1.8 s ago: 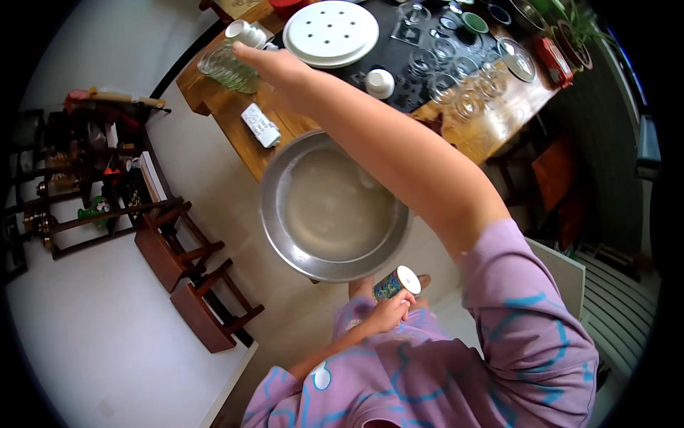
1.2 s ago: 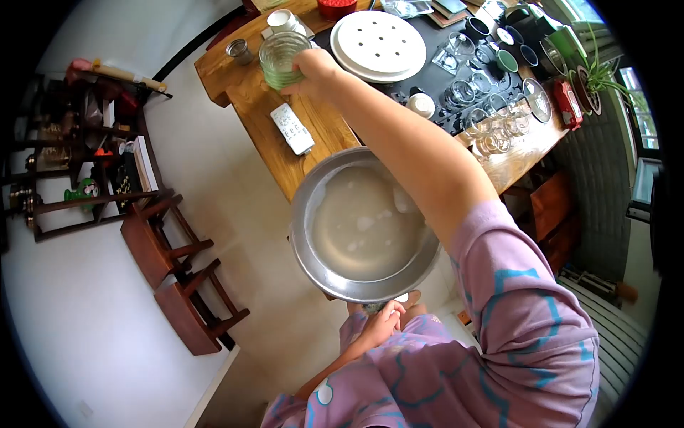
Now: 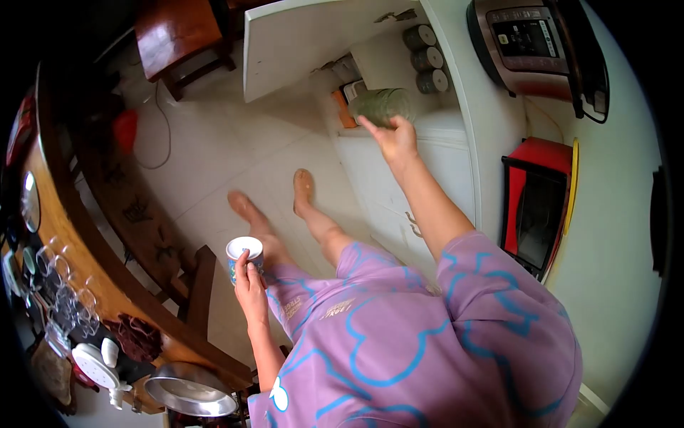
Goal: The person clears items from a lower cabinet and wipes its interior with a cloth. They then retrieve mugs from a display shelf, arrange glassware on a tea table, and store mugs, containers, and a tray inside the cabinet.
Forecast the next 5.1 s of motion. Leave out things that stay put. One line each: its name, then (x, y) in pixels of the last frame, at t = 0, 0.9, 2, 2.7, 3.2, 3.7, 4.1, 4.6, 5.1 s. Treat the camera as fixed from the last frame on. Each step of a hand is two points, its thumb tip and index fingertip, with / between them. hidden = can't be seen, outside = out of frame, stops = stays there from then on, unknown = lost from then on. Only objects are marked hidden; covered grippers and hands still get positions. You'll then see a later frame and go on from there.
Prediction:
green ribbed glass: (382, 108) (429, 107) (419, 104) (435, 103) (446, 104) (456, 98) (450, 84) stops
blue floral mug: (245, 259) (264, 182) (268, 177) (267, 175) (275, 171) (282, 168) stops
left hand: (253, 265)/(251, 252) (271, 192)/(274, 184) (275, 188)/(278, 181) (274, 185)/(278, 178) (281, 181)/(284, 175) (288, 177)/(291, 173) stops
right hand: (392, 118)/(385, 109) (440, 106)/(430, 107) (421, 71)/(427, 68) (403, 95)/(405, 98) (413, 99)/(416, 101) (428, 108)/(429, 110) (412, 85)/(416, 94) (418, 85)/(421, 96) (420, 74)/(431, 73)

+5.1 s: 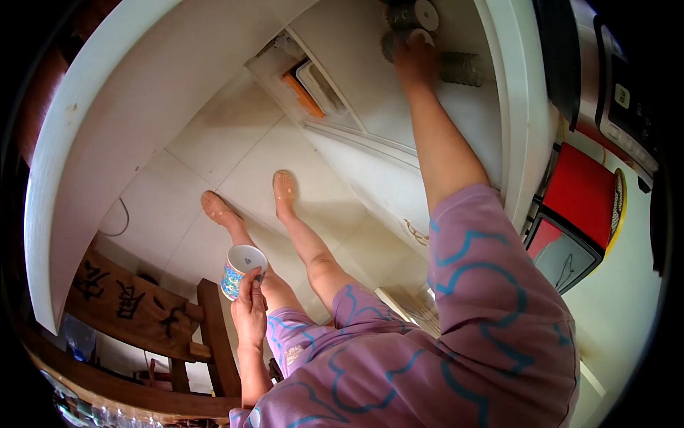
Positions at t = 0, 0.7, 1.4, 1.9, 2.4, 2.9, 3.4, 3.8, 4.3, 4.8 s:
blue floral mug: (244, 271) (243, 270) (238, 277) (236, 293) (295, 174) (372, 26) (372, 3) outside outside hidden
blue floral mug: (405, 45) (418, 49) stops
left hand: (257, 283)/(258, 272) (255, 282)/(258, 271) (250, 287)/(253, 275) (256, 310)/(264, 311) (222, 269)/(206, 254) (275, 291)/(249, 278) (275, 288)/(251, 276) (275, 289)/(252, 277) (274, 307)/(249, 295) (325, 363)/(331, 347)
right hand: (402, 43)/(419, 37) (419, 59)/(426, 42) (400, 56)/(410, 40) (292, 303)/(241, 283) (315, 189)/(332, 119) (363, 23)/(392, 1) (376, 12)/outside (369, 13)/(369, 5) (304, 214)/(292, 197) (341, 298)/(332, 277)

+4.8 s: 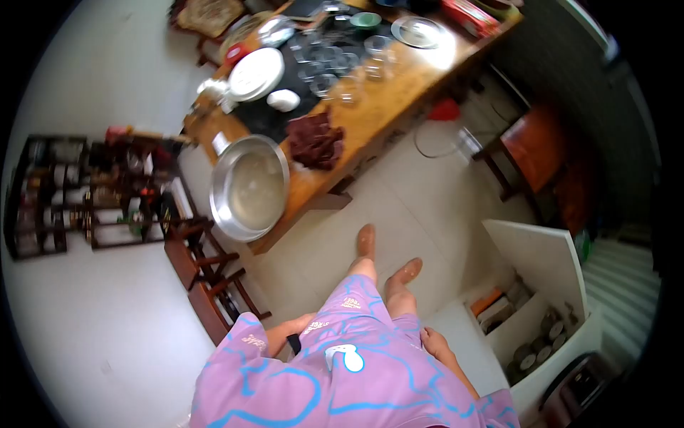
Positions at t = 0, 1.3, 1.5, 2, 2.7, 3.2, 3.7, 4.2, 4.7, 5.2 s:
blue floral mug: hidden hidden hidden hidden (154, 179) (163, 185) (168, 186) (157, 164) (127, 156) (110, 145)
left hand: (326, 312)/(332, 319) (172, 255)/(176, 253) (171, 263)/(175, 266) (167, 233)/(172, 235) (161, 175)/(165, 179) (168, 186)/(171, 184) (171, 189)/(176, 188) (166, 171)/(169, 171) (135, 163)/(139, 168) (116, 151)/(122, 154)
right hand: (421, 332)/(425, 325) (207, 231)/(212, 228) (194, 205)/(200, 205) (166, 175)/(170, 174) (174, 169)/(180, 159) (183, 162)/(190, 152) (181, 161)/(188, 151) (173, 160)/(179, 151) (151, 152)/(155, 152) (120, 145)/(119, 145)

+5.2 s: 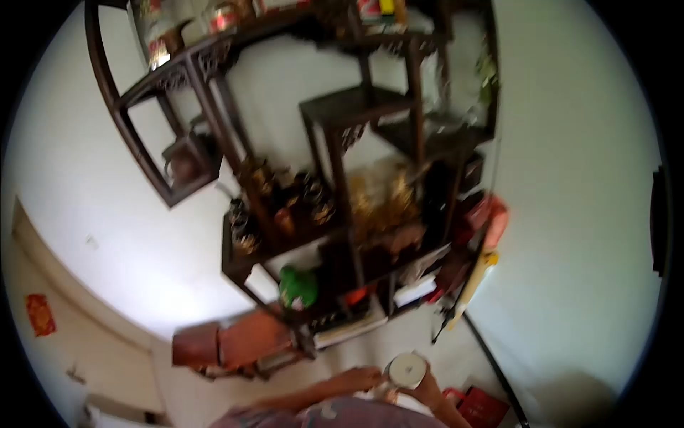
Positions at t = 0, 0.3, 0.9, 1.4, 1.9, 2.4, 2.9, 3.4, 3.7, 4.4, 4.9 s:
blue floral mug: (406, 373) (373, 373) (199, 405) (149, 427) outside hidden hidden hidden hidden hidden hidden
left hand: (389, 377)/(375, 386) (352, 381)/(348, 389) (194, 417)/(202, 416) outside outside unknown
right hand: (395, 393)/(417, 355) (368, 391)/(387, 352) (226, 409)/(224, 384) outside/(160, 416) outside unknown

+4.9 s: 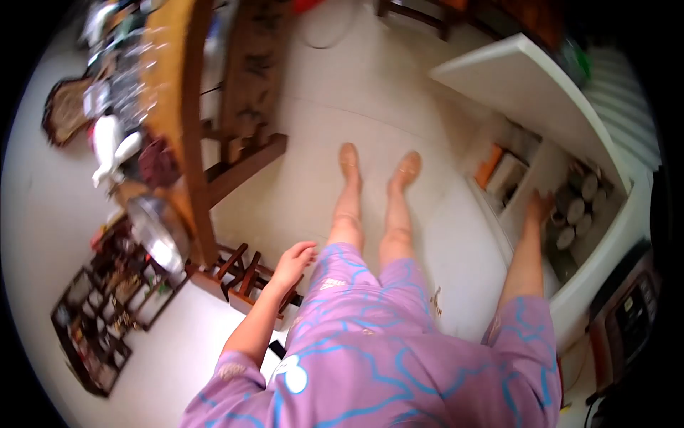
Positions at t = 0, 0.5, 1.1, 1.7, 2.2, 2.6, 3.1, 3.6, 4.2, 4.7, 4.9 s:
small clear glass teacup: hidden (138, 43) (138, 43) (138, 43) (138, 43) (138, 43) (138, 42) (138, 57) (136, 72) stops
small clear glass teacup: hidden (149, 59) (149, 59) (149, 59) (149, 59) (149, 59) (150, 60) (151, 74) (152, 87) stops
left hand: (312, 250)/(317, 246) (312, 285)/(333, 290) (292, 254)/(309, 251) (244, 261)/(252, 265) (258, 270)/(263, 263) (249, 258)/(257, 252) (251, 249)/(261, 244) (241, 247)/(256, 248) (242, 251)/(254, 251) stops
right hand: (535, 189)/(546, 190) (412, 249)/(412, 238) (424, 204)/(428, 196) unknown

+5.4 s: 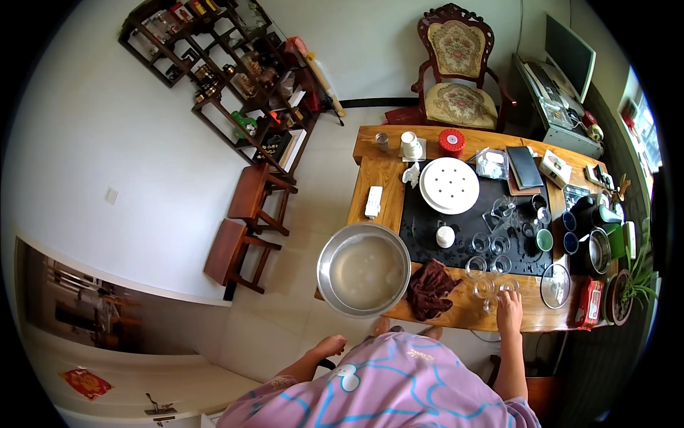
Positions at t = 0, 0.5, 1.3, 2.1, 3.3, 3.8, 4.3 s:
left hand: (347, 341)/(343, 348) (348, 340)/(349, 341) (355, 351)/(356, 350) (478, 294)/(488, 280) (487, 278)/(492, 278) stops

